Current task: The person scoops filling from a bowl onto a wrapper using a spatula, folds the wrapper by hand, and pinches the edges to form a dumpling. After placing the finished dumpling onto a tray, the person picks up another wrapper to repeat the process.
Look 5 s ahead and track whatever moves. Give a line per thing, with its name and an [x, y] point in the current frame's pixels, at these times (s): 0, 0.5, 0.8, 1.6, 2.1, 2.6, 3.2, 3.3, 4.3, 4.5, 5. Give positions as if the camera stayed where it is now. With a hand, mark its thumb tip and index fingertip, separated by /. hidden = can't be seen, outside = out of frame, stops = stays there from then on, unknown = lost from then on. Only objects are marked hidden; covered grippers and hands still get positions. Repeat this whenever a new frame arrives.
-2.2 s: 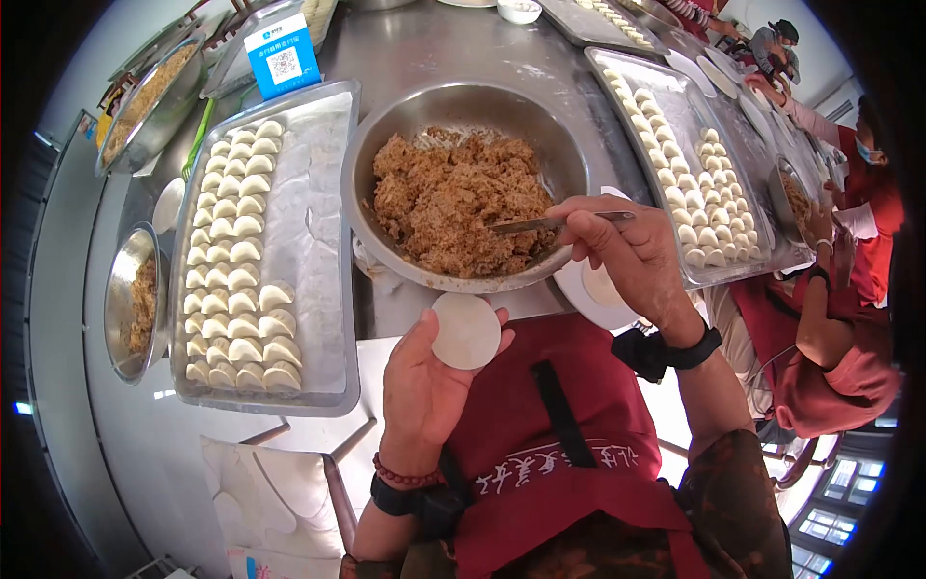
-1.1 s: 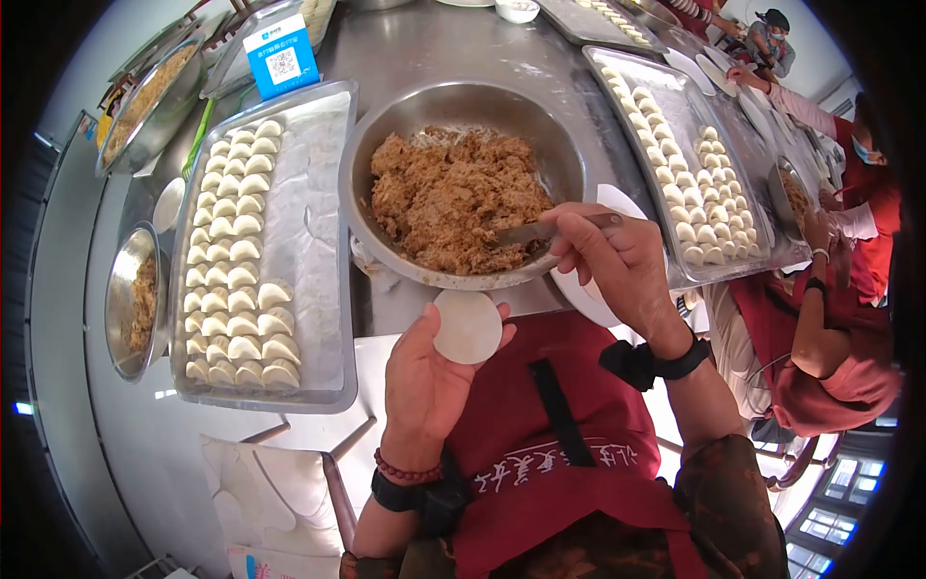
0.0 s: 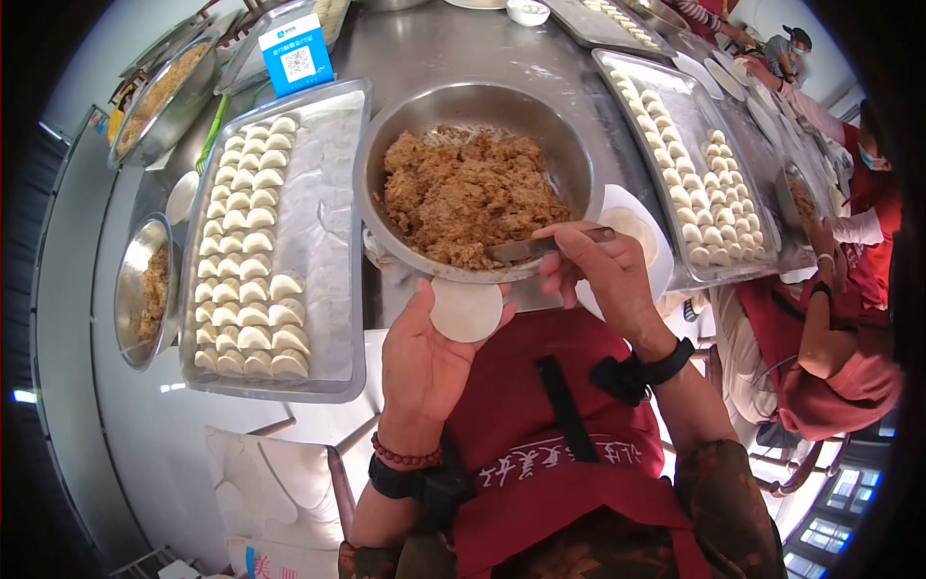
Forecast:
metal spatula: [547, 245] [555, 222] [570, 203] [577, 238] [575, 208] [569, 193] [538, 306] [527, 325] [528, 353] [544, 352] [550, 333]
round dumpling wrapper: [466, 305] [463, 305] [460, 322] [465, 314] [474, 297] [466, 294] [467, 290] [465, 296] [454, 312] [451, 316] [447, 321]
left hand: [417, 282]/[457, 255] [415, 280]/[456, 255] [411, 296]/[460, 281] [408, 290]/[465, 276] [415, 271]/[466, 248] [407, 267]/[455, 242] [393, 268]/[461, 245] [387, 275]/[460, 252] [383, 294]/[450, 272] [378, 298]/[450, 276] [374, 303]/[446, 281]
right hand: [566, 232]/[540, 242] [594, 205]/[558, 210] [608, 193]/[572, 189] [606, 219]/[578, 228] [618, 199]/[581, 197] [609, 184]/[573, 184] [571, 326]/[553, 296] [551, 358]/[541, 335] [563, 380]/[548, 369] [581, 381]/[570, 371] [587, 360]/[573, 348]

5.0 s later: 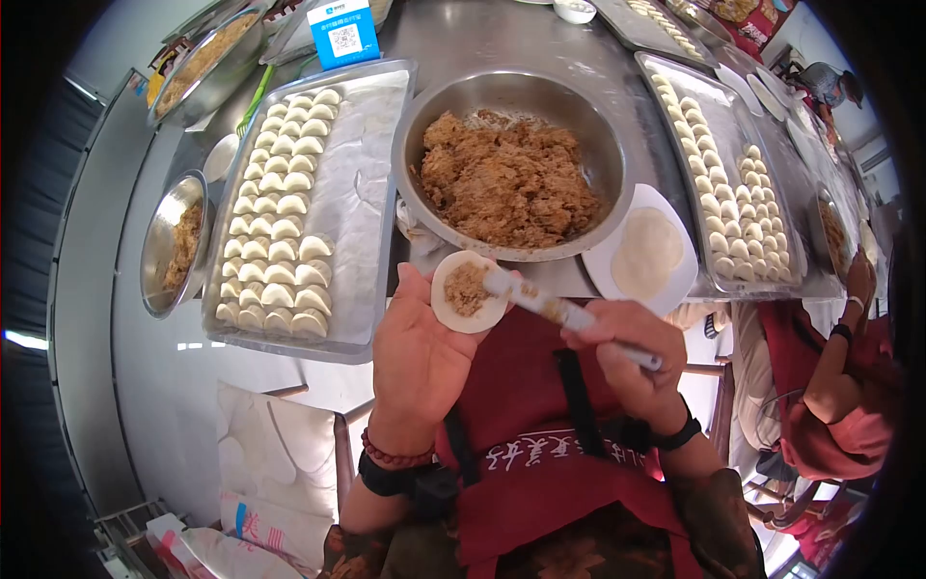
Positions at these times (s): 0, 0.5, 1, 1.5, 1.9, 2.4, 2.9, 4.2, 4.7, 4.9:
metal spatula: [567, 314] [577, 243] [584, 243] stops
round dumpling wrapper: [469, 291] [514, 305] [538, 311] [563, 307] [554, 308] [550, 295] [554, 303] [595, 346] [583, 359] [580, 351]
left hand: [400, 265]/[472, 253] [455, 273]/[522, 271] [475, 278]/[537, 274] [580, 319]/[578, 278] [573, 309]/[579, 282] [534, 302]/[544, 259] [545, 313]/[552, 272] [592, 335]/[600, 311] [574, 324]/[596, 329] [541, 309]/[597, 321]
right hand: [600, 345]/[587, 331] [578, 251]/[582, 233] [571, 345]/[577, 318] [583, 321]/[586, 308] [578, 302]/[578, 291] [576, 309]/[555, 276] [588, 302]/[571, 290] [608, 346]/[608, 329] [603, 354]/[600, 344] [599, 347]/[600, 342]

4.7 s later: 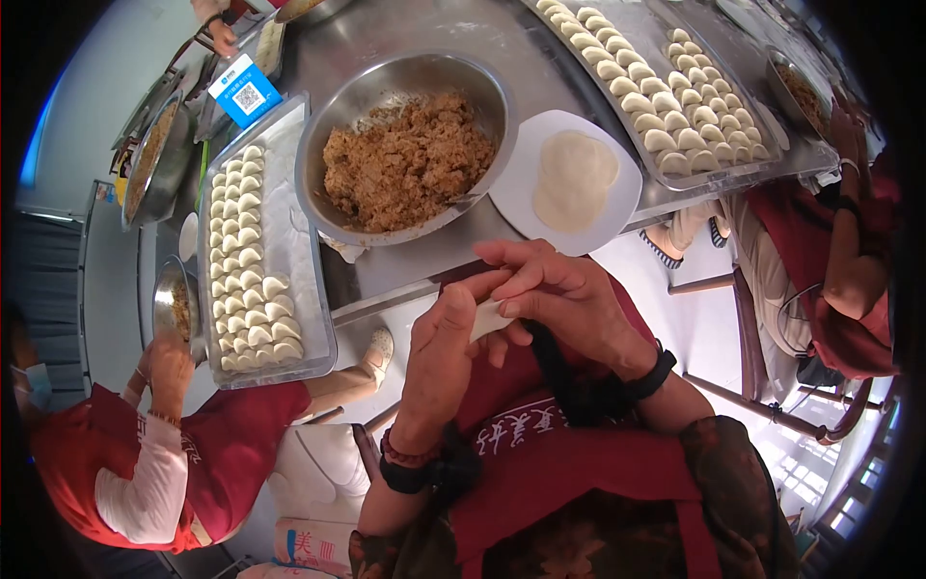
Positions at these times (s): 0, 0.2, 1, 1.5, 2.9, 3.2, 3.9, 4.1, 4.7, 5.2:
round dumpling wrapper: [489, 317] [486, 309] [471, 318] [471, 305] [482, 301] [480, 309] [488, 305] [483, 304] [486, 317] [484, 314]
left hand: [450, 285]/[506, 280] [423, 280]/[503, 271] [413, 266]/[495, 265] [417, 278]/[493, 270] [437, 279]/[490, 272] [451, 280]/[495, 275] [443, 281]/[494, 274] [448, 285]/[496, 278] [434, 279]/[495, 272] [434, 280]/[504, 273]
right hand: [513, 305]/[503, 296] [507, 299]/[505, 294] [491, 312]/[483, 298] [490, 303]/[484, 287] [490, 303]/[483, 296] [486, 310]/[482, 299] [491, 300]/[484, 293] [491, 305]/[483, 301] [491, 310]/[479, 303] [492, 319]/[471, 310]

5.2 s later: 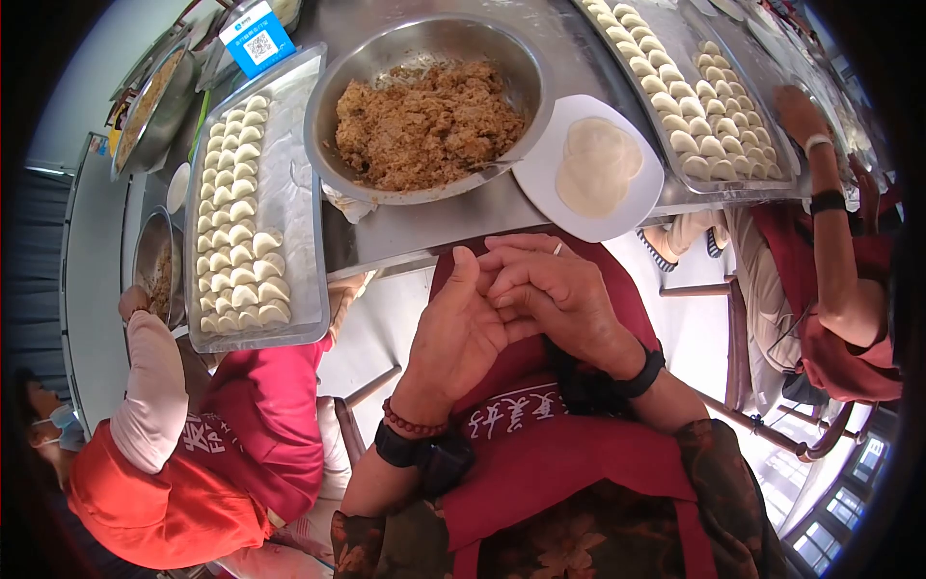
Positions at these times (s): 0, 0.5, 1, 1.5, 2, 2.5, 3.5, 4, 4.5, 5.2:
left hand: [454, 247]/[528, 248] [449, 249]/[522, 247] [445, 248]/[515, 244] [470, 256]/[517, 250] [481, 268]/[513, 245] [475, 269]/[514, 238] [443, 256]/[505, 237] [443, 255]/[511, 259] [428, 243]/[508, 245] [444, 234]/[487, 245]
right hand: [511, 296]/[491, 283] [508, 296]/[496, 283] [514, 284]/[503, 275] [514, 283]/[507, 269] [514, 291]/[501, 271] [512, 302]/[503, 261] [505, 308]/[501, 267] [504, 323]/[490, 311] [514, 292]/[503, 283] [638, 117]/[624, 108]

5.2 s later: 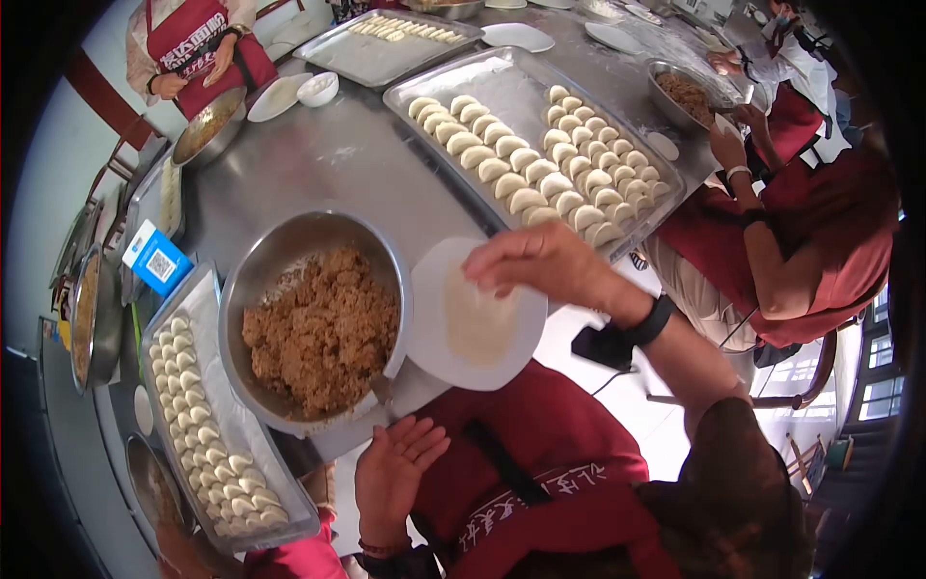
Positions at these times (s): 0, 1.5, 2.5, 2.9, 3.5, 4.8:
metal spatula: [382, 394] [382, 394] [382, 394] [382, 394] [382, 394] [354, 371]
round dumpling wrapper: hidden hidden [470, 313] [466, 311] [447, 396] [355, 466]
left hand: [373, 429]/[411, 423] [371, 452]/[403, 443] [381, 434]/[408, 425] [396, 435]/[424, 426] [419, 410]/[472, 407] [331, 465]/[348, 441]
right hand: [486, 278]/[471, 275] [444, 98]/[438, 98] [484, 305]/[478, 282] [471, 316]/[473, 304] [465, 400]/[460, 397] [362, 366]/[360, 354]

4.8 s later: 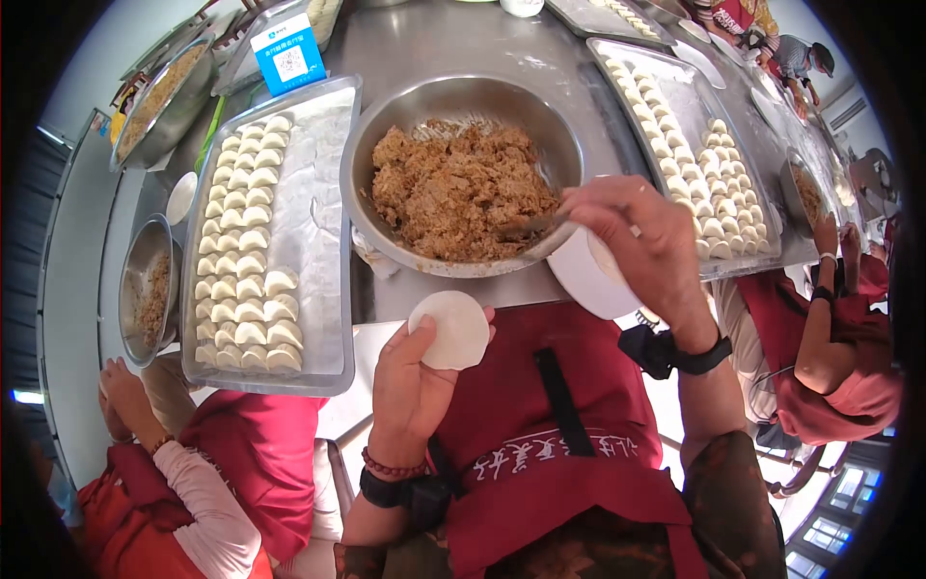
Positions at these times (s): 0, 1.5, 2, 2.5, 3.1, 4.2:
metal spatula: [543, 221] [542, 202] [549, 230] [550, 231] [503, 315] [545, 316]
round dumpling wrapper: [449, 330] [452, 318] [458, 312] [457, 310] [446, 311] [446, 322]
left hand: [430, 316]/[454, 301] [420, 298]/[452, 287] [420, 290]/[456, 274] [412, 284]/[450, 260] [387, 291]/[438, 263] [381, 299]/[444, 287]
right hand: [579, 213]/[579, 203] [571, 200]/[555, 193] [565, 221]/[548, 220] [586, 215]/[562, 220] [542, 364]/[536, 341] [588, 349]/[580, 330]

